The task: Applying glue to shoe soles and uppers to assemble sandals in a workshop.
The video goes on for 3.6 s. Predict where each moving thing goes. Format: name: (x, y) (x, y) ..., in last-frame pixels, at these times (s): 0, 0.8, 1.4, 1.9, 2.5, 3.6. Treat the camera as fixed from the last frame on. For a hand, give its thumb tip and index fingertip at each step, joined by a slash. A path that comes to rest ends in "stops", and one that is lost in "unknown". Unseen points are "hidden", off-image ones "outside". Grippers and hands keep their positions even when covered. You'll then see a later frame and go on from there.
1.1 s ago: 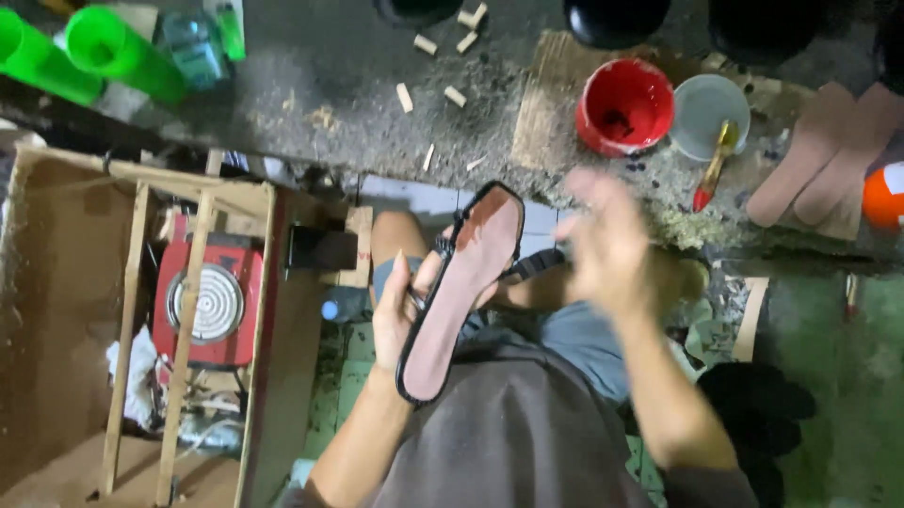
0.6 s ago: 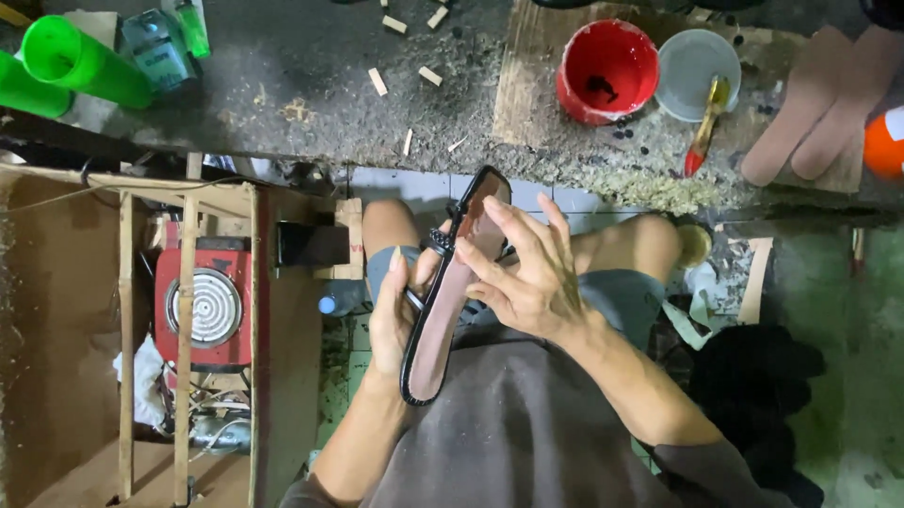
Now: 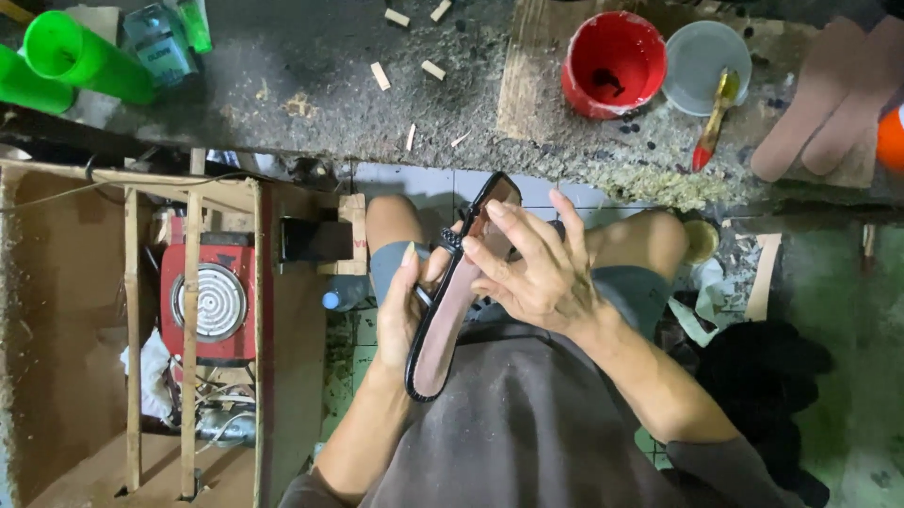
black sandal with pinkish-brown sole: (458, 286) (458, 283) (450, 281) (411, 275) (428, 268) (452, 269)
left hand: (408, 246)/(469, 219) (413, 245)/(467, 222) (394, 247)/(447, 220) (353, 251)/(370, 257) (369, 243)/(395, 252) (407, 243)/(452, 221)
right hand: (470, 288)/(460, 246) (488, 290)/(473, 266) (467, 322)/(449, 280) (579, 145)/(557, 107) (619, 47)/outside (461, 283)/(447, 248)

